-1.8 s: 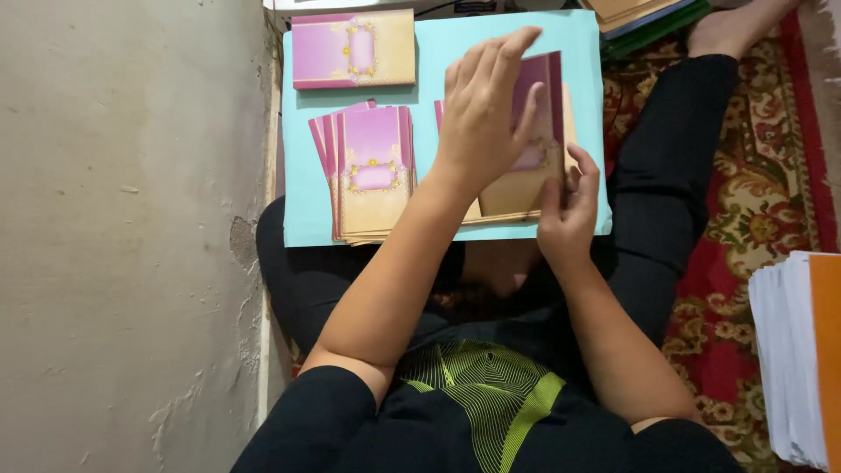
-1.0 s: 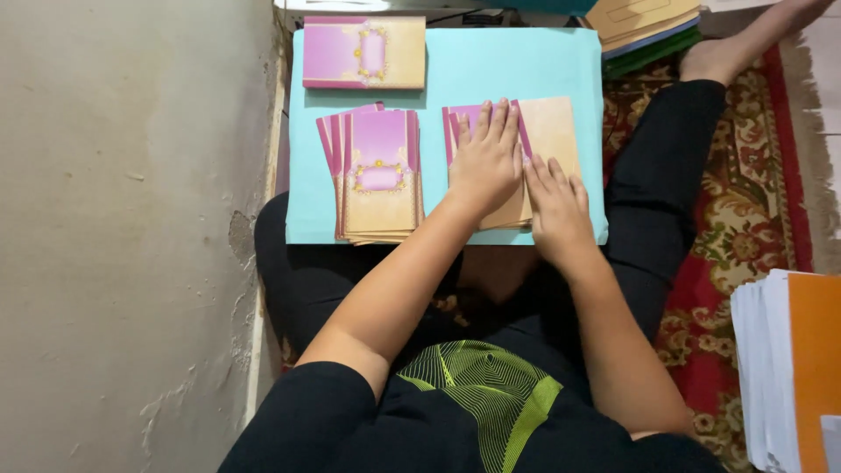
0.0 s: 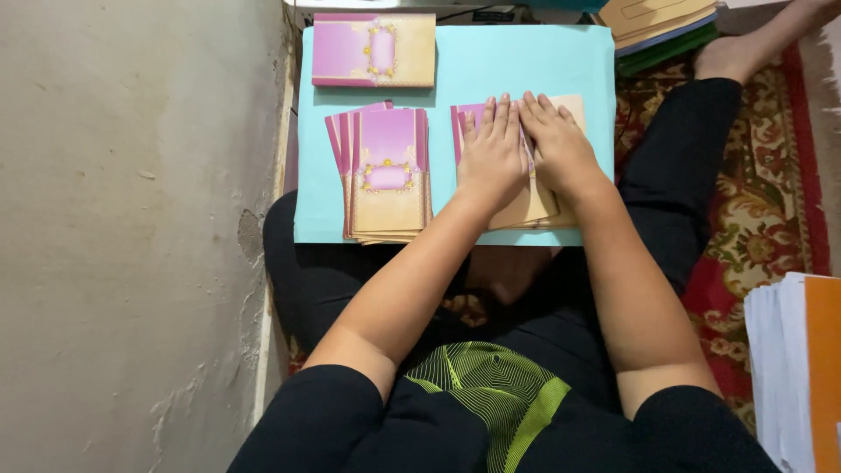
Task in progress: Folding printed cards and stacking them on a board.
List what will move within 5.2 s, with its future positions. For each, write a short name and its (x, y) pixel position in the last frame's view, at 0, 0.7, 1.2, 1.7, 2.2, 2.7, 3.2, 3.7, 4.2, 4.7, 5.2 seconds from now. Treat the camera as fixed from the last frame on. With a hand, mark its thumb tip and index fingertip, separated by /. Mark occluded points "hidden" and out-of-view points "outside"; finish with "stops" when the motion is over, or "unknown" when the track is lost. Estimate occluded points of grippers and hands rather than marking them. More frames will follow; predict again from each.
pink and cream printed card: (513, 164) (497, 160) (510, 171) (504, 166) (505, 170) (507, 187) (416, 167) (396, 175) stops
pink and cream printed card: (559, 147) (559, 147) (559, 147) (559, 147) (559, 147) (559, 147) (559, 147) (559, 147) (534, 164) (547, 145) (533, 151)
left hand: (519, 142)/(515, 104) (525, 138)/(519, 97) (526, 132)/(525, 100) (528, 126)/(523, 92) (537, 162)/(543, 130) (520, 251)/(533, 206) (436, 220)/(430, 190) (514, 183)/(533, 154) (523, 127)/(524, 102) (529, 94)/(548, 73) (539, 130)/(546, 89)
right hand: (535, 138)/(517, 103) (536, 158)/(532, 121) (553, 223)/(548, 183) (534, 153)/(532, 116) (550, 200)/(544, 162) (543, 166)/(541, 130) (548, 170)/(546, 134) (547, 174)/(549, 139) (545, 173)/(555, 139) (565, 175)/(605, 133) (551, 182)/(562, 138)

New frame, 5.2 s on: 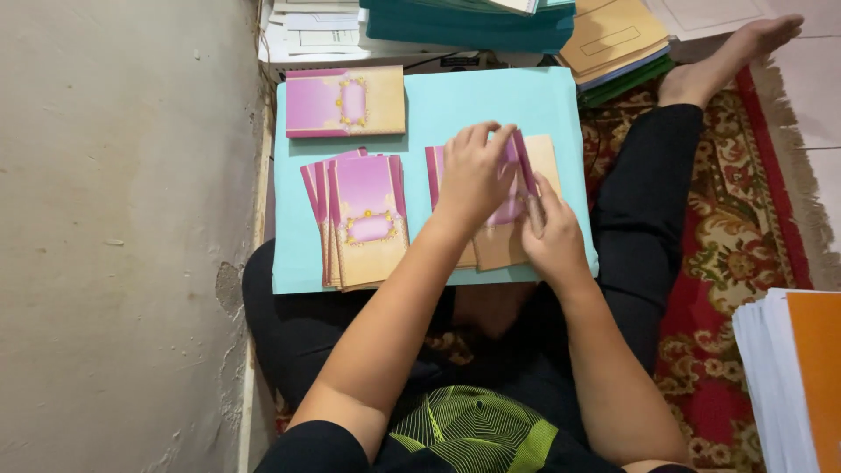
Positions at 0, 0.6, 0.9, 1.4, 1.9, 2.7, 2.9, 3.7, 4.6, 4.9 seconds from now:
pink and cream printed card: (501, 200) (483, 208) (486, 209) (486, 210) (486, 206) (492, 210) (490, 218) (363, 213) stops
pink and cream printed card: (541, 160) (541, 160) (541, 160) (541, 160) (541, 160) (541, 160) (541, 160) (541, 160) (499, 204) (497, 205)
left hand: (511, 165)/(514, 127) (506, 183)/(505, 148) (503, 182)/(502, 147) (501, 182)/(502, 147) (504, 179)/(505, 139) (522, 195)/(523, 159) (531, 285)/(526, 217) (406, 273)/(399, 236) (491, 171)/(481, 144) (488, 172)/(480, 143)
right hand: (527, 216)/(534, 173) (534, 229)/(511, 193) (525, 196)/(504, 158) (526, 192)/(506, 156) (548, 249)/(527, 209) (544, 249)/(525, 211) (544, 237)/(534, 204) (530, 238)/(536, 212) (534, 240)/(559, 205) (536, 241)/(554, 208)

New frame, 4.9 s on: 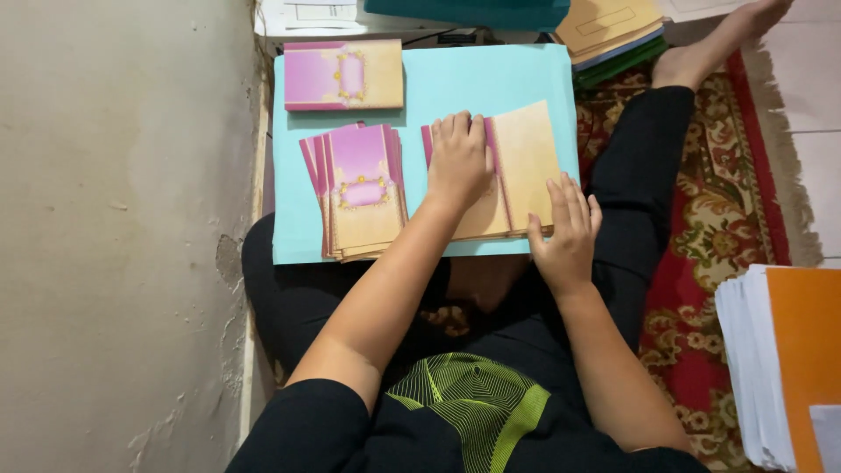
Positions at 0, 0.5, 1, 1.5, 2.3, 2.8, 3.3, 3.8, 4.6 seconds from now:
pink and cream printed card: (494, 176) (489, 175) (481, 175) (483, 177) (473, 181) (471, 182) (476, 183) stops
left hand: (486, 147)/(479, 117) (478, 121)/(482, 116) (506, 122)/(521, 64) (509, 146)/(519, 117) (485, 156)/(481, 125) (484, 156)/(476, 119) (484, 156)/(478, 117) (487, 157)/(480, 121) (514, 243)/(498, 189)
right hand: (530, 213)/(548, 180) (556, 199)/(556, 179) (568, 200)/(533, 185) (505, 200)/(519, 164) (502, 169)/(483, 134) (527, 222)/(502, 180) (496, 160)/(481, 125) (506, 181)/(492, 148) (496, 163)/(482, 128)

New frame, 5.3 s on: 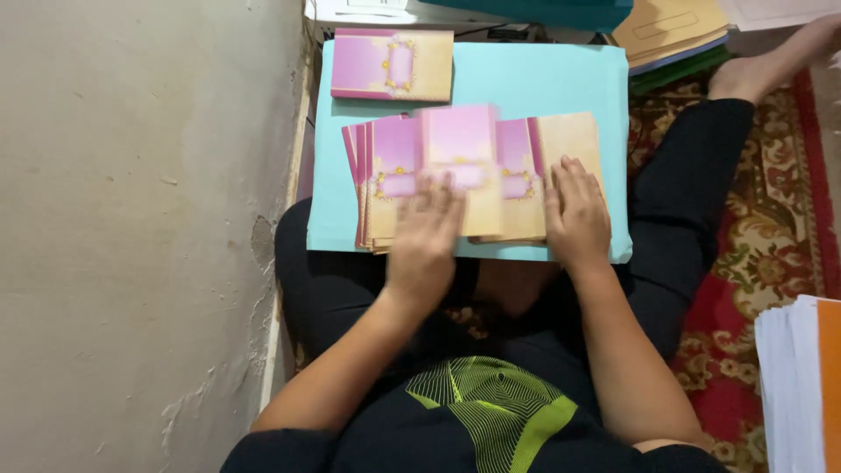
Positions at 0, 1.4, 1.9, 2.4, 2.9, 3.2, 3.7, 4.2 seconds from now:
pink and cream printed card: (460, 171) (403, 179) stops
pink and cream printed card: (539, 177) (542, 179) (540, 179) (526, 174) (515, 187) stops
left hand: (446, 222)/(466, 191) (522, 134)/(525, 115) (545, 117)/(562, 80) (527, 140)/(530, 110) (530, 165)/(533, 130) (528, 164)/(533, 128) (528, 166)/(532, 130) (546, 160)/(535, 123)
right hand: (548, 190)/(555, 166) (577, 191)/(591, 159) (572, 195)/(570, 159) (549, 195)/(555, 158) (555, 220)/(537, 185) (542, 175)/(532, 139) (548, 184)/(538, 147) (558, 223)/(553, 181)

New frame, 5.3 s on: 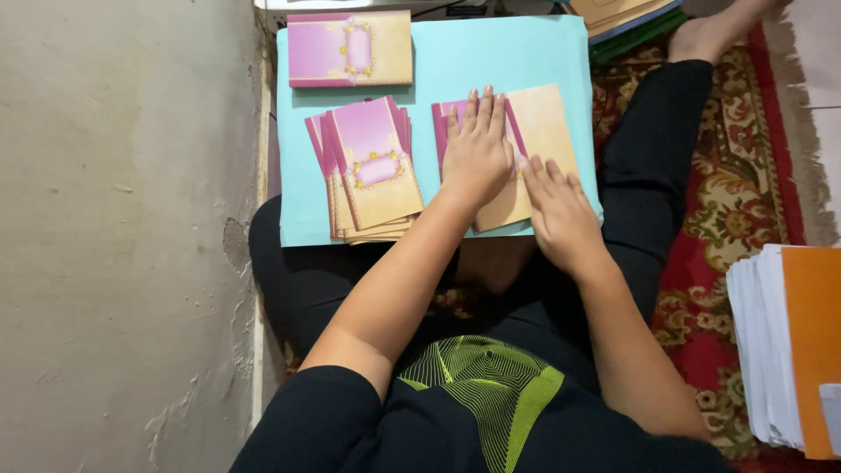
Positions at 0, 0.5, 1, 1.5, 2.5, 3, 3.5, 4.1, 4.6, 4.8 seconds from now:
pink and cream printed card: (490, 163) (491, 160) (495, 179) (379, 150) (374, 164) stops
pink and cream printed card: (536, 131) (536, 131) (536, 131) (536, 131) (525, 131) (508, 133) (485, 151) (484, 155) stops
left hand: (505, 140)/(496, 96) (510, 137)/(505, 95) (519, 240)/(524, 181) (412, 199)/(420, 165) (555, 235)/(541, 126) (538, 179)/(540, 133) (505, 217)/(517, 164) (503, 128)/(493, 93) (504, 135)/(492, 96) (499, 137)/(495, 99)
right hand: (534, 208)/(527, 164) (526, 154)/(520, 113) (546, 175)/(546, 139) (548, 180)/(576, 137) (592, 160)/(604, 143) (568, 165)/(552, 145) (517, 178)/(518, 147) (526, 204)/(515, 164) (516, 156)/(511, 112) (523, 213)/(513, 171)

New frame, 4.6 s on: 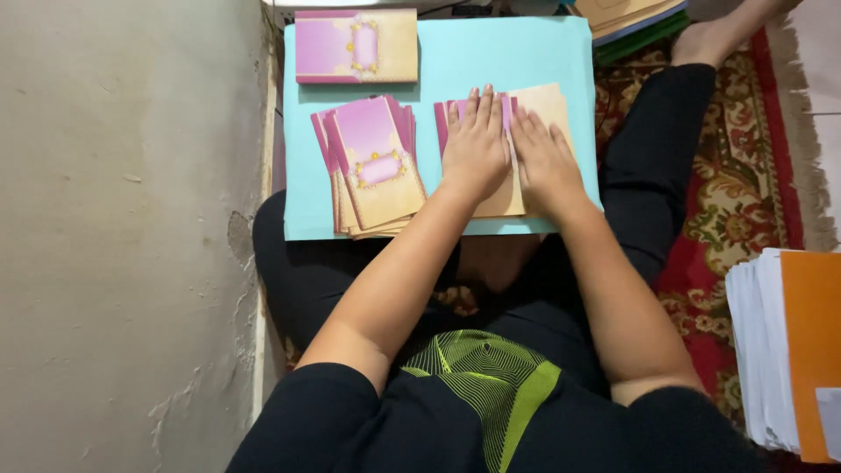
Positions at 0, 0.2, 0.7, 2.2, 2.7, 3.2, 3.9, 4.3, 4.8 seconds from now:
pink and cream printed card: (484, 155) (482, 158) (484, 155) (482, 157) (482, 157) (421, 169) (361, 173) stops
pink and cream printed card: (534, 129) (534, 129) (534, 129) (534, 129) (534, 129) (534, 129) (534, 129) (534, 129) (511, 166)
left hand: (505, 135)/(493, 96) (500, 137)/(496, 99) (508, 139)/(512, 100) (505, 137)/(511, 99) (511, 169)/(513, 140) (442, 218)/(465, 182) (508, 179)/(505, 136) (515, 197)/(516, 146) (519, 211)/(508, 143)
right hand: (516, 155)/(511, 112) (524, 211)/(514, 170) (523, 158)/(516, 117) (527, 183)/(520, 145) (524, 177)/(522, 151) (529, 180)/(522, 148) (524, 178)/(558, 149) (517, 193)/(555, 159) (568, 179)/(564, 161)

